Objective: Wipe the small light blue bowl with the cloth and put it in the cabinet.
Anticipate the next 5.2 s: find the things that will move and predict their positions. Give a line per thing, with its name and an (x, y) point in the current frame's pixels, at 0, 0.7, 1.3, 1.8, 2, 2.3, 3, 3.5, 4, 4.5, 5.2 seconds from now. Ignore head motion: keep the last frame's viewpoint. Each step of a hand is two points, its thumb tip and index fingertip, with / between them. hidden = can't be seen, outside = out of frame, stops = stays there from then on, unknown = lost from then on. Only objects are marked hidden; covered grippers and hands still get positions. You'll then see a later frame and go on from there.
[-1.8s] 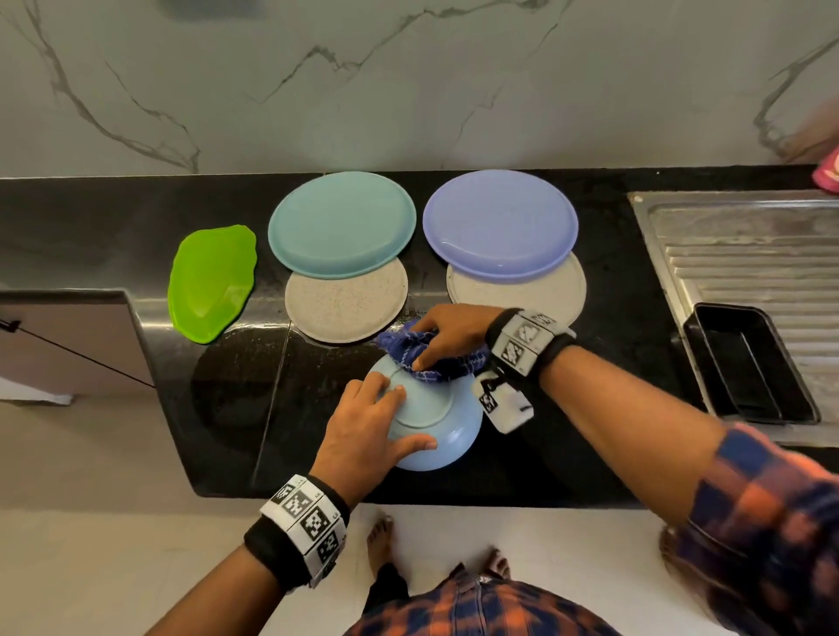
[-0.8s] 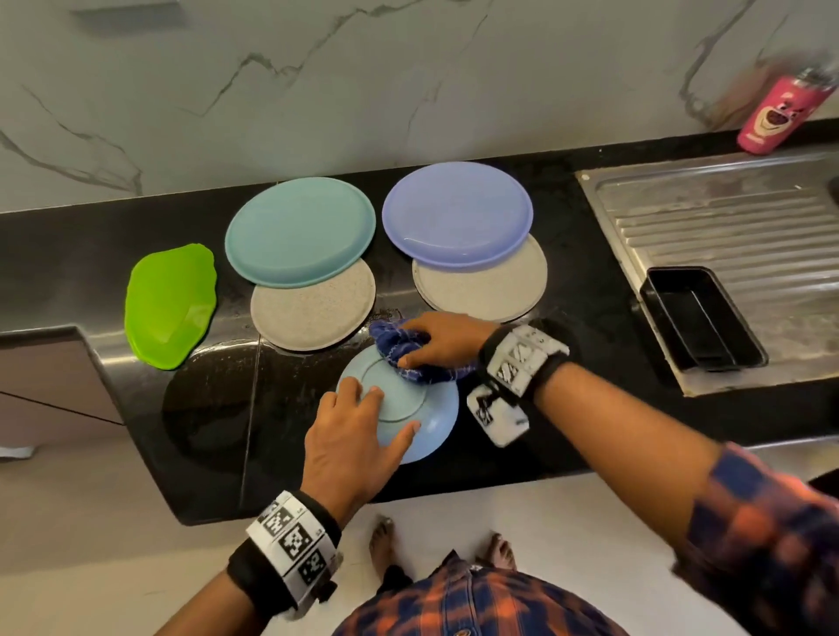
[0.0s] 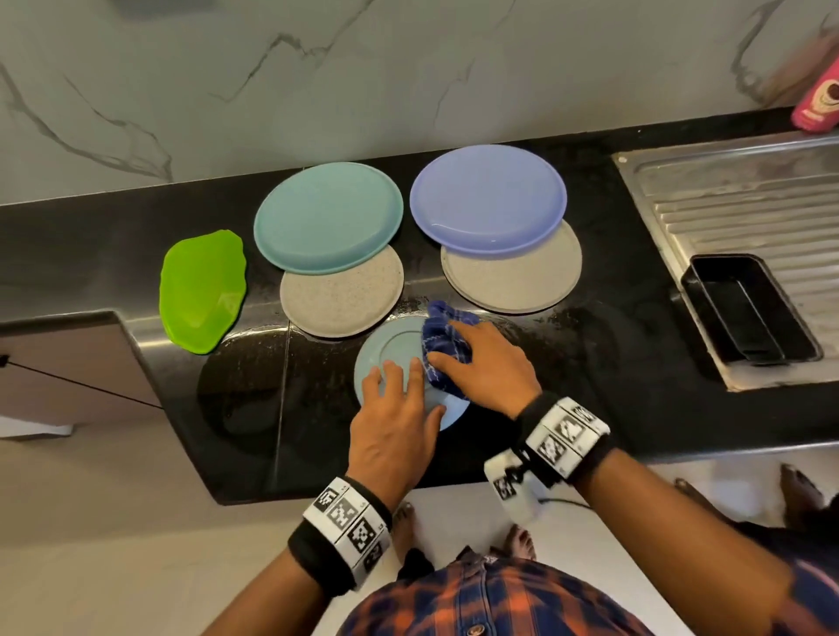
small light blue bowl: (413, 374) (407, 371) (424, 354) (422, 354) (423, 364) (422, 371) (413, 368) stops
dark blue checked cloth: (446, 341) (436, 342) (455, 322) (462, 329) (444, 319) (432, 318) (433, 322) (433, 317) (445, 328) (425, 356) (402, 333)
left hand: (439, 416)/(413, 369) (406, 417)/(405, 352) (419, 375)/(424, 329) (415, 380)/(423, 341) (423, 408)/(415, 369) (430, 401)/(419, 352) (443, 397)/(405, 346) (418, 395)/(396, 319) (419, 394)/(397, 318) (420, 394)/(395, 321) (414, 398)/(387, 308)
right hand: (430, 356)/(443, 328) (418, 353)/(435, 331) (440, 330)/(448, 307) (448, 339)/(457, 325) (435, 330)/(433, 316) (427, 331)/(426, 311) (422, 334)/(431, 319) (427, 330)/(435, 312) (428, 331)/(446, 322) (423, 399)/(419, 365) (415, 360)/(401, 337)

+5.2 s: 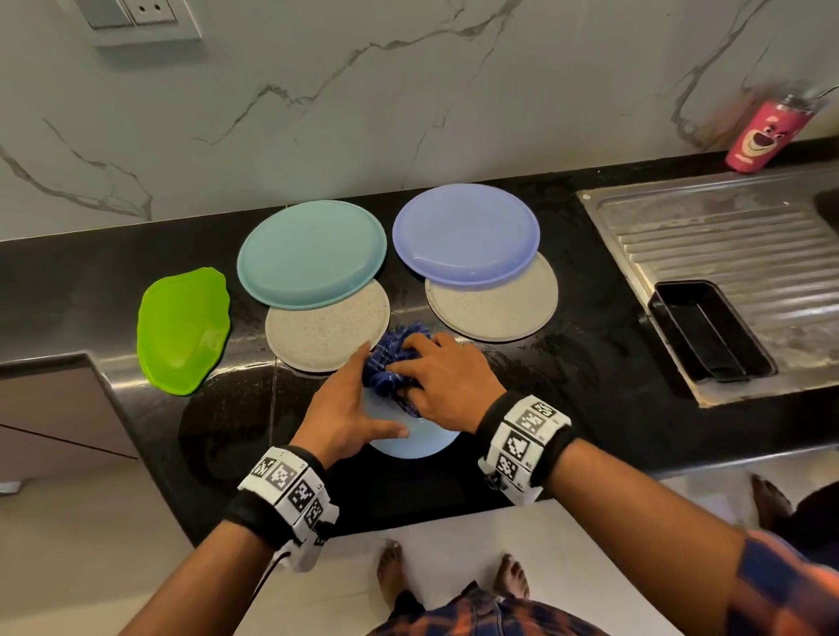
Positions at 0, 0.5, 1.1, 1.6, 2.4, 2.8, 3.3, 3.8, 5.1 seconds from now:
dark blue checked cloth: (393, 365) (390, 372) (398, 355) (444, 373) (398, 346) (459, 384) (428, 352) (452, 380) (437, 363)
left hand: (408, 430)/(377, 341) (408, 430)/(378, 342) (410, 431)/(373, 334) (407, 431)/(392, 361) (406, 428)/(391, 365) (423, 433)/(393, 371) (403, 449)/(427, 386) (416, 454)/(412, 392) (410, 421)/(401, 371)
right hand: (407, 391)/(392, 368) (400, 397)/(389, 377) (407, 374)/(403, 356) (432, 371)/(455, 363) (389, 349)/(400, 351) (448, 383)/(459, 378) (418, 357)/(430, 352) (439, 384)/(451, 375) (416, 364)/(443, 359)

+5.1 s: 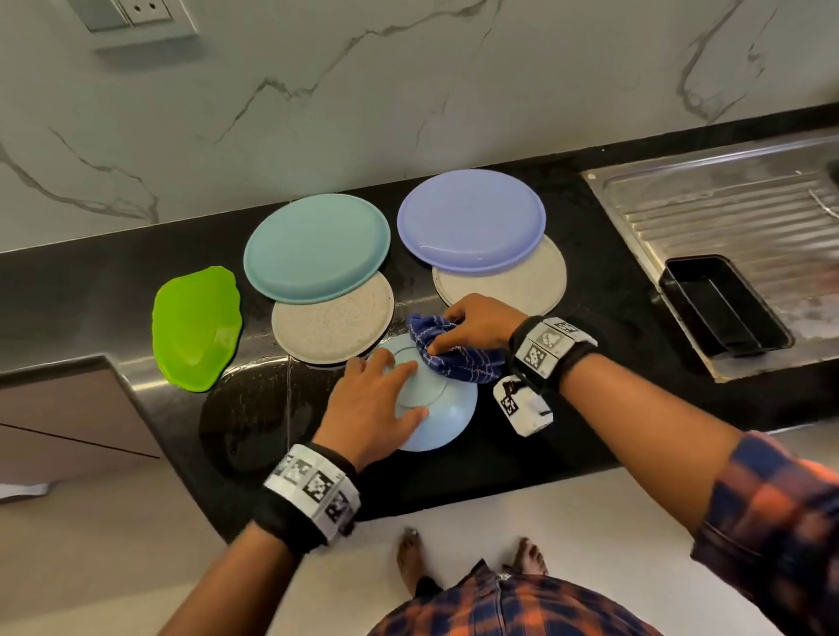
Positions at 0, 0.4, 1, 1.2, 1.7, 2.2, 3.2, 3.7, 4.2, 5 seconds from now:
dark blue checked cloth: (450, 349) (459, 385) (459, 344) (471, 407) (433, 329) (423, 336) (407, 359) (401, 334) (477, 396) (379, 346)
left hand: (426, 407)/(415, 358) (413, 422)/(412, 362) (430, 421)/(419, 369) (435, 417)/(422, 367) (432, 425)/(410, 384) (431, 421)/(392, 357) (427, 422)/(397, 368) (429, 419)/(391, 353) (429, 416)/(398, 351) (428, 428)/(402, 388)
right hand: (429, 351)/(456, 345) (436, 393)/(466, 385) (444, 345)/(458, 338) (456, 399)/(486, 400) (436, 345)/(435, 324) (429, 358)/(418, 336) (425, 387)/(412, 377) (407, 345)/(415, 343) (471, 390)/(476, 397) (402, 356)/(365, 346)

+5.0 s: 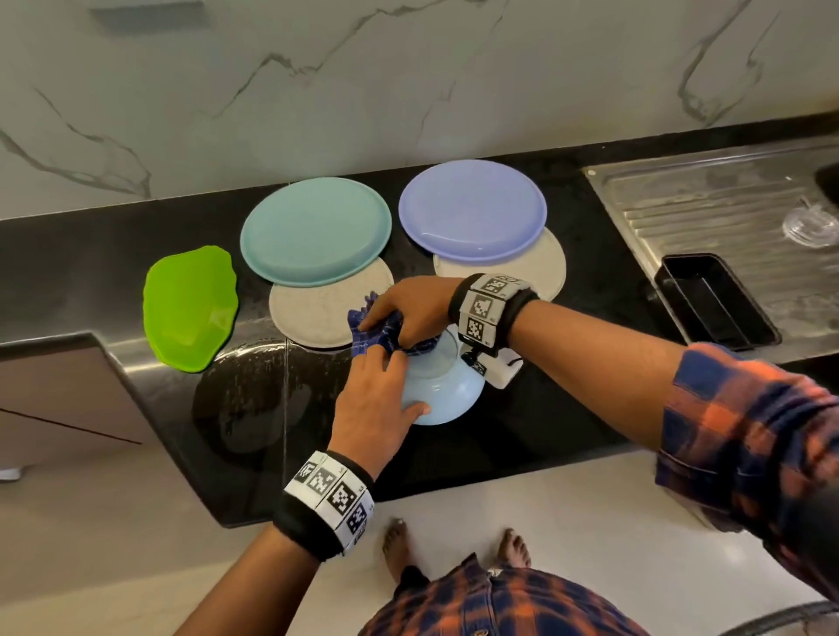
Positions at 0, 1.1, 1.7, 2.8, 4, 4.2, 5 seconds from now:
dark blue checked cloth: (381, 330) (390, 358) (417, 411) (449, 386) (414, 310) (386, 352) (475, 380)
left hand: (428, 413)/(403, 373) (399, 367)/(382, 330) (431, 437)/(454, 399) (456, 429)/(495, 408) (409, 307)/(418, 284) (386, 337)/(377, 320) (450, 335)/(437, 325)
right hand: (405, 341)/(367, 330) (434, 353)/(442, 311) (438, 355)/(447, 316) (427, 360)/(414, 305) (435, 351)/(464, 318) (431, 351)/(466, 325) (473, 393)/(473, 342)

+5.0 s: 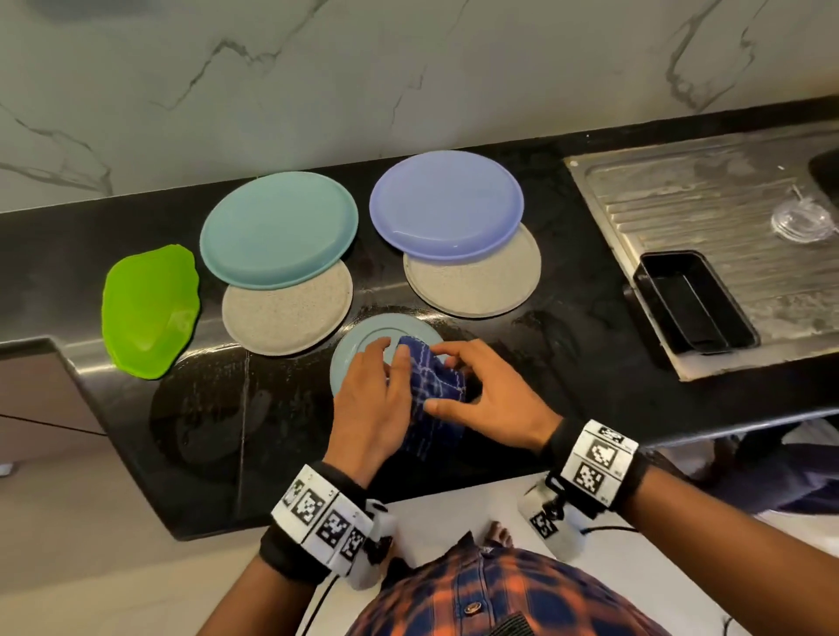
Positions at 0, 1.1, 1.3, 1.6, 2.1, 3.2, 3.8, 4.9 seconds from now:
small light blue bowl: (389, 371) (388, 366) (388, 368) (388, 366) (388, 365) (396, 369) (394, 368) (351, 383)
dark blue checked cloth: (430, 391) (427, 334) (384, 327) (400, 327) (419, 344) (483, 395) (492, 375) (413, 366)
left hand: (402, 345)/(393, 332) (394, 382)/(358, 324) (393, 379)/(358, 324) (392, 378)/(357, 324) (394, 380)/(358, 326) (435, 393)/(389, 312) (410, 375)/(365, 314) (303, 387)/(305, 367)
right hand: (426, 405)/(430, 350) (425, 325)/(409, 310) (368, 310)/(369, 312) (386, 309)/(388, 306) (408, 336)/(419, 313) (478, 370)/(467, 367) (496, 354)/(472, 350) (397, 349)/(420, 324)

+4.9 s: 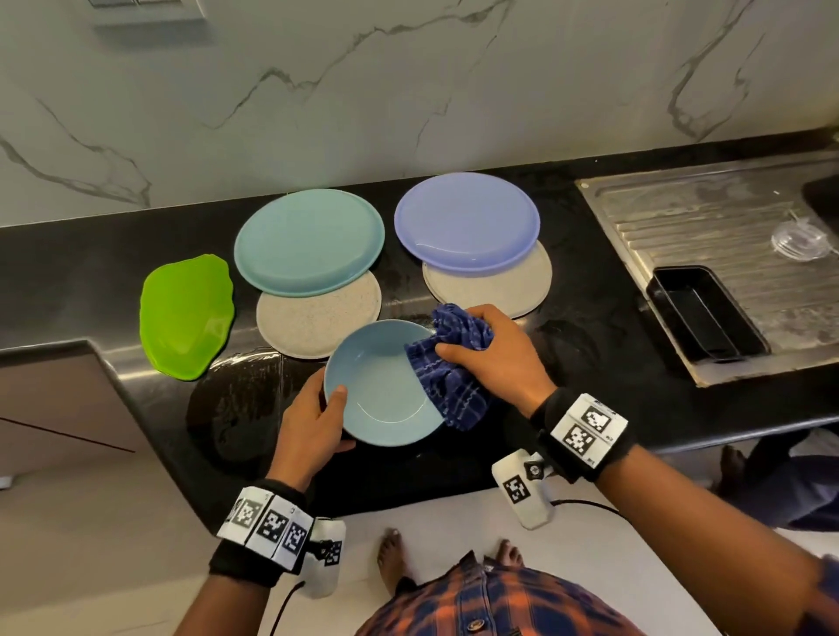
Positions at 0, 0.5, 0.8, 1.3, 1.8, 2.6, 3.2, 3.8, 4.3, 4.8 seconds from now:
small light blue bowl: (388, 383) (390, 385) (395, 382) (410, 389) (415, 389) (415, 380) (419, 389) (424, 373) (427, 380) (428, 391)
dark blue checked cloth: (451, 366) (396, 381) (375, 406) (407, 374) (427, 425) (416, 364) (423, 406) (383, 380) (416, 413) (455, 429)
left hand: (342, 386)/(343, 368) (337, 393)/(349, 366) (339, 390)/(351, 365) (352, 381)/(364, 361) (353, 371)/(364, 346) (361, 386)/(353, 348) (371, 376)/(369, 353) (359, 375)/(380, 377) (373, 370)/(386, 373) (370, 372)/(381, 370)
right hand: (438, 348)/(458, 326) (397, 362)/(395, 334) (369, 395)/(353, 379) (422, 369)/(383, 357) (446, 407)/(408, 426) (429, 379)/(424, 366) (421, 386)/(430, 399) (396, 374)/(379, 353) (422, 403)/(387, 398) (472, 419)/(437, 427)

